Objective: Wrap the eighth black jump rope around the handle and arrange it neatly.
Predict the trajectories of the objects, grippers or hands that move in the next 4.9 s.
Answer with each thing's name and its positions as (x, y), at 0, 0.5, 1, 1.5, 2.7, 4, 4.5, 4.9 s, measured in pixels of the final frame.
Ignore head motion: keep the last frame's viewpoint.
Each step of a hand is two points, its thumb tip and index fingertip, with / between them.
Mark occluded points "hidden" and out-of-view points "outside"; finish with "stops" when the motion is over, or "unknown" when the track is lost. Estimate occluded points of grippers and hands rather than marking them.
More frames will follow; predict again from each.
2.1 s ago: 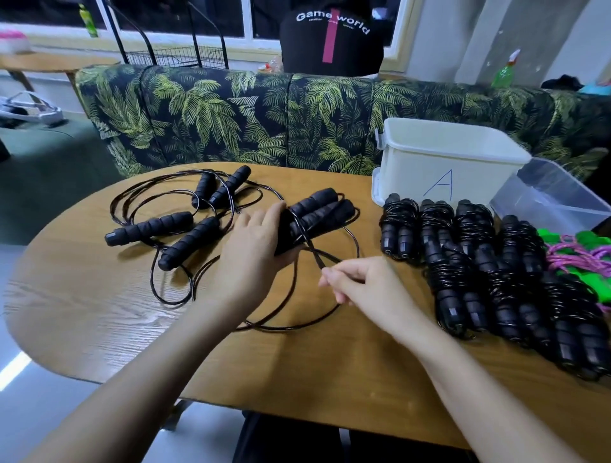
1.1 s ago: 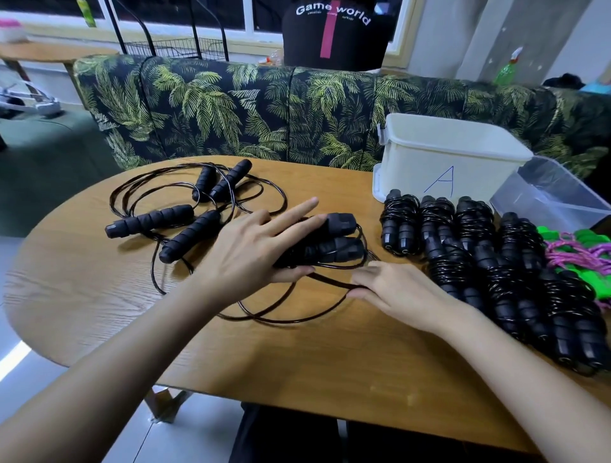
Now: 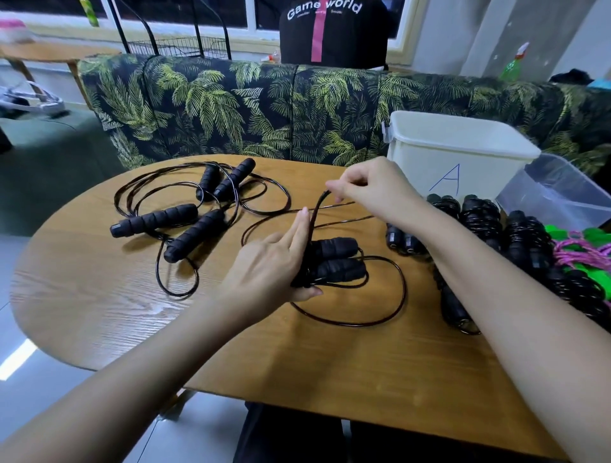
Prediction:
black jump rope: (320, 262) (295, 219) (288, 212) (248, 182) (308, 221) (327, 229) (359, 214) (365, 222)
left hand: (320, 291)/(301, 205) (310, 249)/(281, 184) (301, 231)/(283, 193) (262, 200)/(247, 171) (329, 258)/(295, 187) (272, 172)/(322, 217) (355, 239)/(340, 211) (360, 244)/(348, 215)
right hand: (321, 183)/(334, 203) (342, 293)/(346, 303) (337, 266)/(343, 263) (372, 246)/(379, 263) (333, 247)/(327, 269) (339, 243)/(338, 196) (369, 210)/(380, 199) (369, 232)/(377, 191)

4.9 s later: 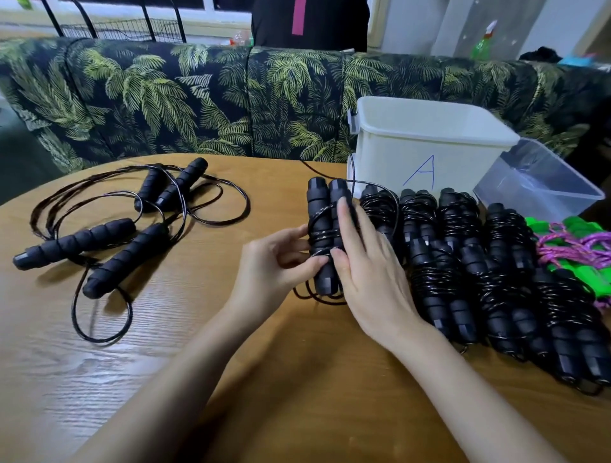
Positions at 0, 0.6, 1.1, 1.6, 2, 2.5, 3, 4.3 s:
black jump rope: (327, 234) (342, 247) (351, 233) (354, 226) (340, 220) (329, 228) (330, 246) (334, 242)
left hand: (323, 261)/(308, 225) (331, 288)/(327, 240) (303, 238)/(305, 233) (325, 247)/(313, 217) (319, 233)/(324, 207) (322, 231)/(320, 210) (327, 253)/(313, 210) (335, 246)/(318, 220)
right hand: (332, 248)/(338, 197) (320, 295)/(334, 211) (332, 288)/(346, 188) (327, 277)/(353, 185) (321, 267)/(347, 184) (315, 268)/(336, 199) (326, 263)/(332, 212) (307, 277)/(332, 209)

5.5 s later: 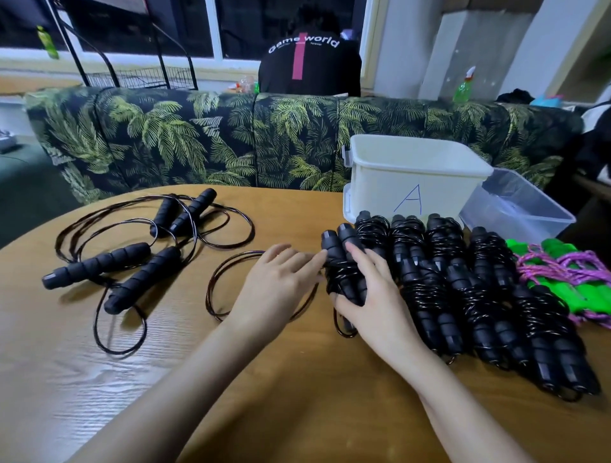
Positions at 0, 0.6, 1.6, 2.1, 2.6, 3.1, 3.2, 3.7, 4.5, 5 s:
black jump rope: (345, 267) (329, 252) (336, 260) (328, 264) (332, 259) (328, 265) (327, 266) (338, 264) (329, 268) (326, 265)
left hand: (321, 273)/(320, 248) (315, 247)/(321, 237) (320, 257)/(310, 237) (312, 252)/(310, 235) (313, 259)/(310, 232) (325, 265)/(307, 237) (329, 266)/(308, 238) (330, 271)/(323, 236) (321, 258)/(316, 238) (320, 258)/(312, 241)
right hand: (331, 293)/(345, 239) (323, 268)/(346, 221) (324, 272)/(344, 229) (329, 266)/(333, 246) (344, 257)/(344, 227) (346, 268)/(350, 224) (338, 272)/(336, 231) (308, 300)/(343, 237) (314, 286)/(332, 237) (320, 277)/(334, 237)

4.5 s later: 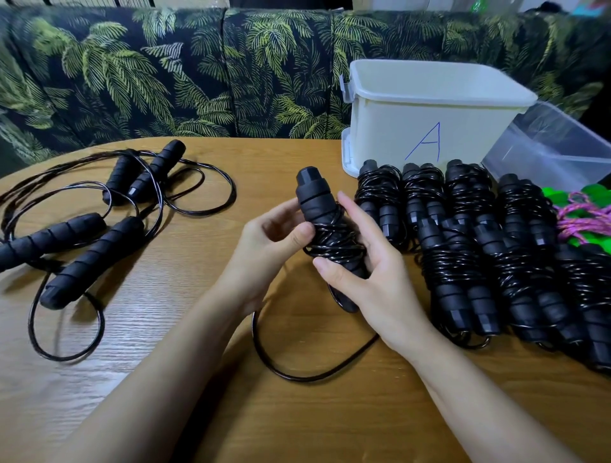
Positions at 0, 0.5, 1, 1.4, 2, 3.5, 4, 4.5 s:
black jump rope: (331, 237) (327, 234) (331, 228) (336, 227) (335, 222) (323, 232) (330, 233) (341, 231)
left hand: (320, 224)/(312, 197) (319, 224)/(307, 201) (305, 217)/(304, 196) (310, 221)/(302, 199) (319, 229)/(309, 201) (319, 228)/(313, 208) (307, 225)/(308, 211) (326, 241)/(321, 205)
right hand: (313, 263)/(334, 195) (321, 250)/(337, 195) (346, 231)/(343, 190) (363, 225)/(358, 190) (322, 265)/(348, 191) (302, 273)/(322, 194) (318, 263)/(338, 188) (335, 246)/(337, 195)

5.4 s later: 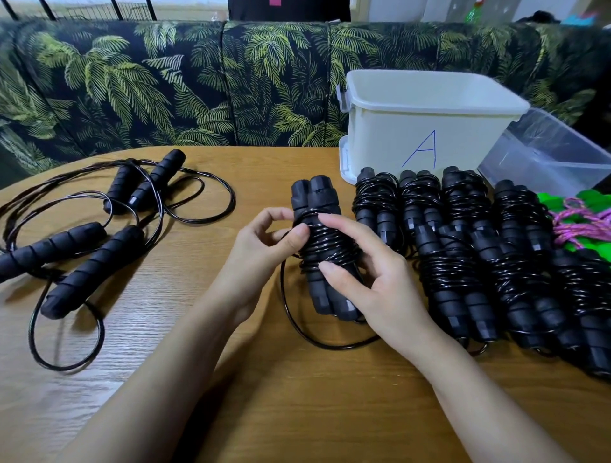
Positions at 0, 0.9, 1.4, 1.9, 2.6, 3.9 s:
black jump rope: (327, 246) (324, 249) (336, 245) (333, 240) (324, 247) (328, 233)
left hand: (313, 230)/(303, 220) (316, 232)/(304, 217) (328, 245)/(312, 210) (308, 231)/(301, 207) (325, 238)/(305, 215) (311, 231)/(298, 205)
right hand: (322, 264)/(318, 217) (305, 277)/(325, 202) (316, 272)/(332, 205) (318, 266)/(336, 198) (307, 272)/(329, 205) (344, 242)/(340, 198)

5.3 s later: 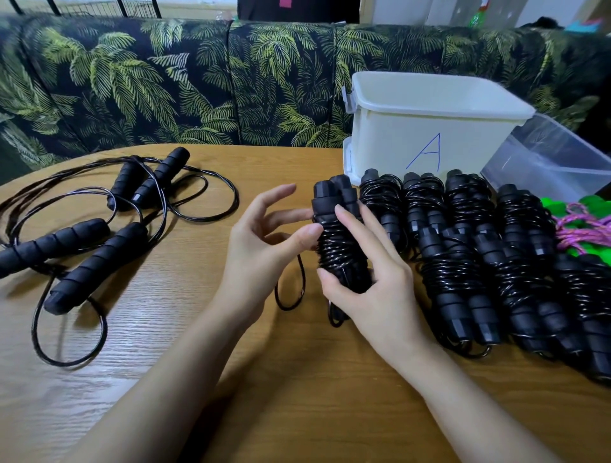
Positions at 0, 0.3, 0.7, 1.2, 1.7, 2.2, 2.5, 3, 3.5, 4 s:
black jump rope: (341, 246) (335, 249) (340, 244) (341, 250) (333, 253) (330, 250) (320, 246) (331, 255) (346, 238) (346, 247)
left hand: (318, 231)/(298, 187) (320, 229)/(309, 203) (332, 233)/(318, 205) (327, 238)/(308, 189) (320, 232)/(304, 187) (309, 221)/(296, 189) (316, 222)/(288, 189) (335, 236)/(309, 195) (357, 260)/(326, 207) (323, 238)/(318, 237)
right hand: (321, 273)/(338, 208) (319, 273)/(332, 209) (319, 267)/(339, 206) (323, 266)/(331, 218) (322, 269)/(335, 218) (336, 253)/(337, 207) (337, 252)/(331, 207) (300, 283)/(332, 212) (333, 266)/(349, 210) (317, 272)/(347, 216)

